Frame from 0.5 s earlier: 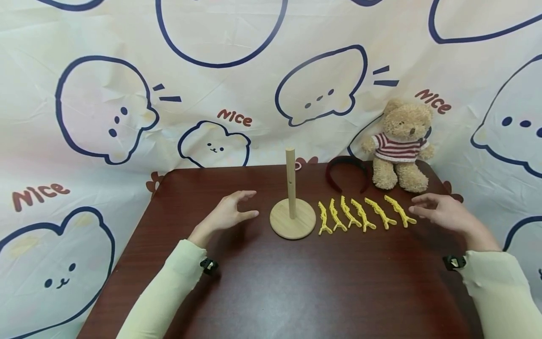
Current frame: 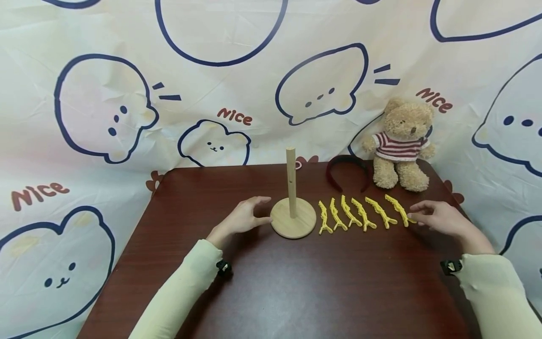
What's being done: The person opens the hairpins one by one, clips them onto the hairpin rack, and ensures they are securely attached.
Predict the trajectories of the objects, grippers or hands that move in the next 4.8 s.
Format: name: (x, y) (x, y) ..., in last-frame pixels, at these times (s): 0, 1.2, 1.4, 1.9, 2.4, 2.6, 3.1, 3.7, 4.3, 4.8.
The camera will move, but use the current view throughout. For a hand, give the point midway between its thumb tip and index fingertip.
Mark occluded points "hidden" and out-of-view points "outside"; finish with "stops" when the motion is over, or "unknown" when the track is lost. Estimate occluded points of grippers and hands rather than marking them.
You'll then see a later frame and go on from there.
yellow hair clip: (400, 209) (400, 208) (400, 209) (401, 208) (405, 205) (405, 203) (398, 200) (374, 200) (348, 202) (330, 209)
left hand: (266, 209) (274, 216) stops
right hand: (403, 212) (399, 218) (399, 221) (401, 225) (409, 215) (411, 212) (403, 206) (383, 205) (355, 208) (339, 215)

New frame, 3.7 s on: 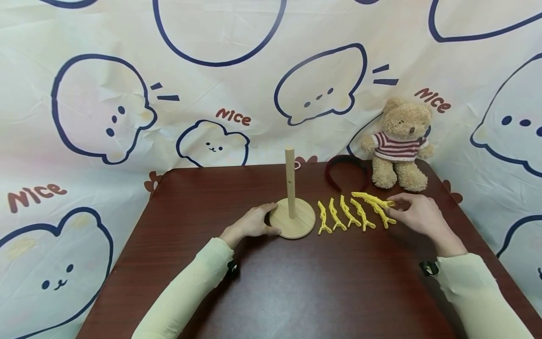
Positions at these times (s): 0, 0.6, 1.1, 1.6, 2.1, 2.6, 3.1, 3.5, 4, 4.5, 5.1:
yellow hair clip: (373, 200) (348, 202) (330, 210) (315, 209) (304, 210) (298, 211) (295, 211) stops
right hand: (382, 205) (354, 208) (338, 215) (323, 217) (312, 217) (306, 216) (303, 217) (302, 215) (304, 214) (318, 210) (341, 206)

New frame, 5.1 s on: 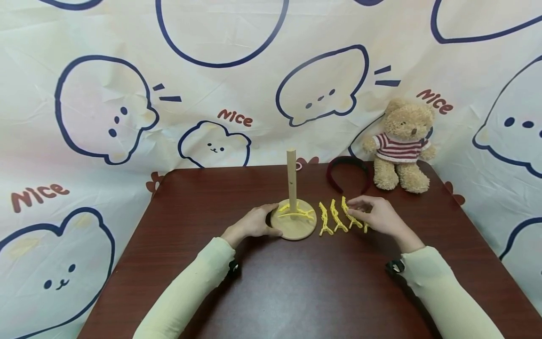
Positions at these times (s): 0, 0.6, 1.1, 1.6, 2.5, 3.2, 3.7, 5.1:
yellow hair clip: (381, 212) (381, 212) (381, 212) (381, 212) (383, 212) (372, 205) (352, 203) (311, 205)
right hand: (342, 208) (366, 212) (379, 215) (382, 223) (385, 223) (378, 211) (360, 211) (320, 213)

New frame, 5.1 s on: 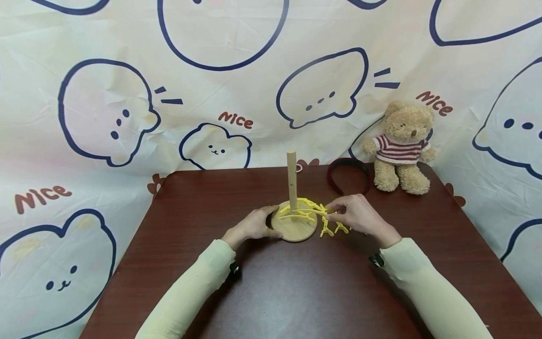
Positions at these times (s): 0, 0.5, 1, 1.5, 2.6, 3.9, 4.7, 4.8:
yellow hair clip: (312, 206) (302, 207) (298, 207) stops
right hand: (320, 215) (312, 214) (308, 213) (306, 212) (310, 210) (355, 217) (362, 231) (362, 231)

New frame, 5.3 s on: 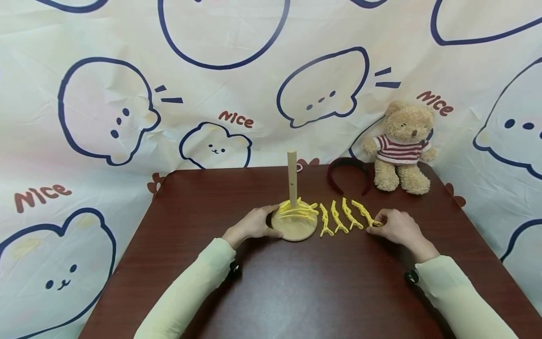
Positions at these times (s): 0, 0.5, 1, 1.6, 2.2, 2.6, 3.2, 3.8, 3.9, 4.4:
yellow hair clip: (365, 213) (366, 207) (355, 200) (341, 197) (318, 197) (311, 199) (300, 199) (298, 198) stops
right hand: (366, 227) (371, 216) (362, 208) (349, 207) (329, 206) (318, 205) (309, 205) stops

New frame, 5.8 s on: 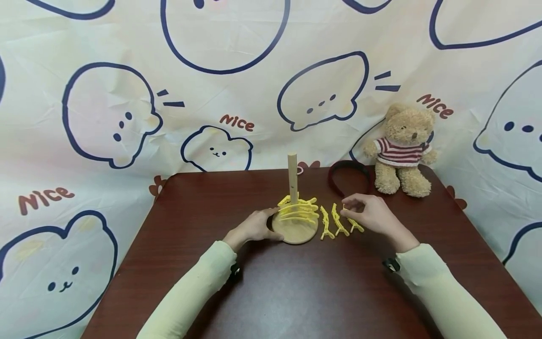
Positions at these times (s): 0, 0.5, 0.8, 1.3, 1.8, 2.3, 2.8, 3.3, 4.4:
yellow hair clip: (351, 219) (351, 219) (349, 216) (350, 214) (351, 214) (354, 212) (352, 204) (341, 197) (311, 198)
right hand: (335, 208) (346, 218) (346, 223) (353, 222) (354, 226) (359, 220) (359, 210) (349, 202) (321, 200)

